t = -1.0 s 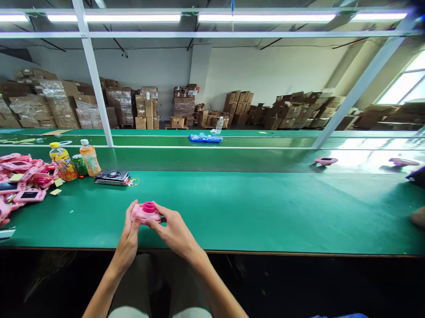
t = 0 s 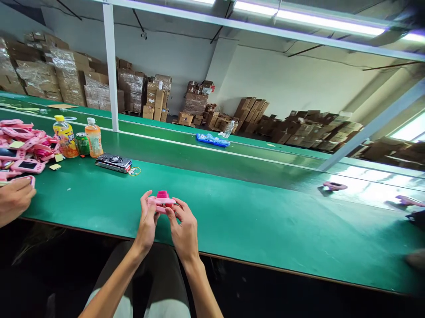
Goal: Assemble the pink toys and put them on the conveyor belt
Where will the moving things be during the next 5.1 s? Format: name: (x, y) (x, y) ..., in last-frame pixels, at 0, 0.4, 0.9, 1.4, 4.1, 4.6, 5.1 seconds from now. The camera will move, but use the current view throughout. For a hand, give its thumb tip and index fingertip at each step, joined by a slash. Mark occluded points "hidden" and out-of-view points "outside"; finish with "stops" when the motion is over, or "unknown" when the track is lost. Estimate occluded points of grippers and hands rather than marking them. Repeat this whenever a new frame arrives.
pink toy camera: (161, 202) (163, 206) (164, 206) (193, 190) (222, 171) stops
pink toy camera: hidden hidden hidden hidden (140, 196) (154, 218) (150, 218)
left hand: (152, 197)/(153, 193) (155, 199)/(158, 201) (159, 198)/(163, 202) (178, 219)/(176, 205) (134, 184)/(135, 189) (140, 215)/(133, 210) (138, 201)/(145, 201)
right hand: (168, 206)/(162, 207) (171, 209)/(174, 206) (175, 207)/(172, 211) (198, 192)/(201, 196) unknown

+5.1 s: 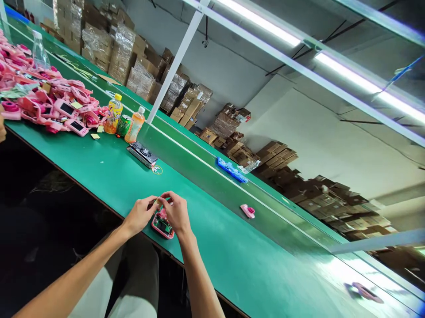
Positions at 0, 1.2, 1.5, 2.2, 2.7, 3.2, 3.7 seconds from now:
small silver battery with yellow tape: (158, 203) (161, 215) (162, 218) (165, 219) (158, 227) (163, 230) (163, 228)
left hand: (162, 201)/(165, 203) (159, 205)/(160, 197) (161, 218)/(165, 215) (160, 216)/(165, 220) (159, 216)/(161, 222) (155, 231)/(168, 224) (157, 230)/(166, 215)

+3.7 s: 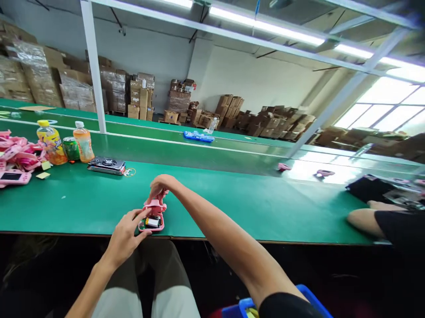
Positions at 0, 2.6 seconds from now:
pink toy camera: (153, 216) (146, 190)
left hand: (148, 227)/(151, 209) (135, 184)/(138, 183)
right hand: (137, 198)/(151, 198) (148, 198)/(147, 194)

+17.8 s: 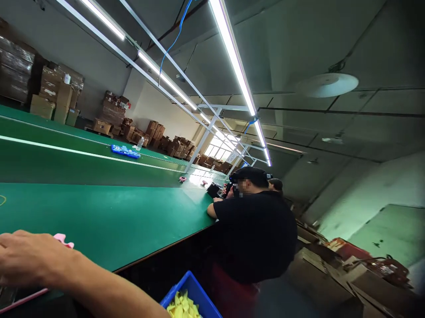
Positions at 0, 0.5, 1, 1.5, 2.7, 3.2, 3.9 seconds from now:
pink toy camera: (61, 241) (61, 241) (61, 241) (19, 271) (28, 268) (30, 265) outside
small silver battery with yellow tape: hidden outside (8, 267) (12, 269) (25, 277) (23, 274) hidden

